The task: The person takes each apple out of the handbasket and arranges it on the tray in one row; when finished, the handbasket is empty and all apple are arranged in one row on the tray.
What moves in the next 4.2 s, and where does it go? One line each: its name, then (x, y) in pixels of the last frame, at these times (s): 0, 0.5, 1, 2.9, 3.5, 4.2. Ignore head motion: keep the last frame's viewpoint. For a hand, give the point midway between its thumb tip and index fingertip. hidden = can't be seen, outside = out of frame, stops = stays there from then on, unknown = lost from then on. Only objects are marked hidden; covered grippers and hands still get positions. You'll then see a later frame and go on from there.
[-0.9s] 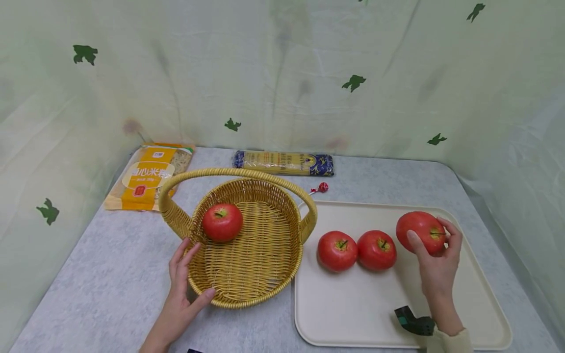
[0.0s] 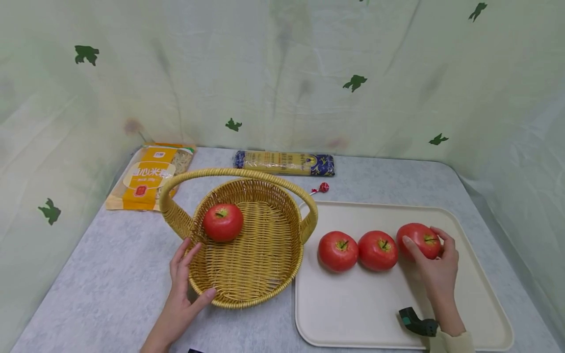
right hand: (413, 233) (410, 237) (408, 237) (417, 232) (356, 236) (259, 242)

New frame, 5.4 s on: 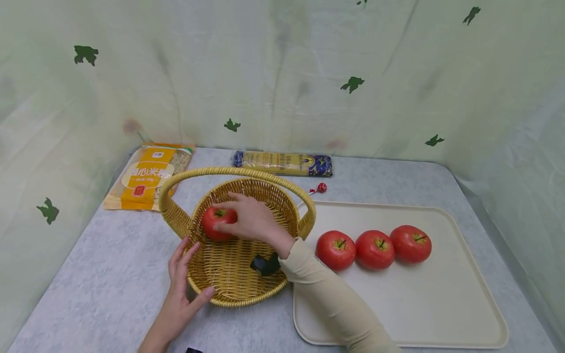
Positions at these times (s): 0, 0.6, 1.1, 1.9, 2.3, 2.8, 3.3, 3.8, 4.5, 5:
red apple: (220, 223) (218, 222) (218, 224) (225, 228) (228, 228) (229, 227) (235, 235) (248, 244) (299, 248) (358, 237)
right hand: (206, 216) (206, 223) (208, 225) (214, 229) (214, 229) (216, 227) (220, 233) (234, 244) (290, 246) (353, 234)

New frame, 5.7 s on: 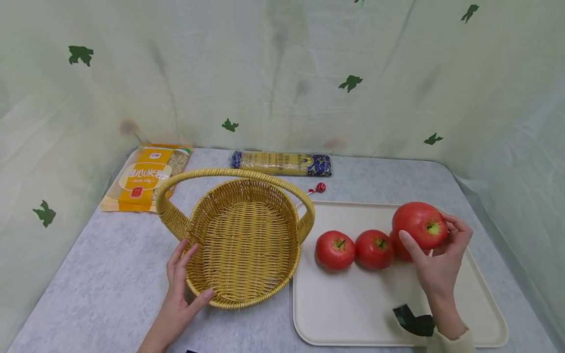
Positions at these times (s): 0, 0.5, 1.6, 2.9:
red apple: (419, 228) (456, 228) (449, 242) hidden
right hand: (415, 223) (453, 223) (448, 234) unknown

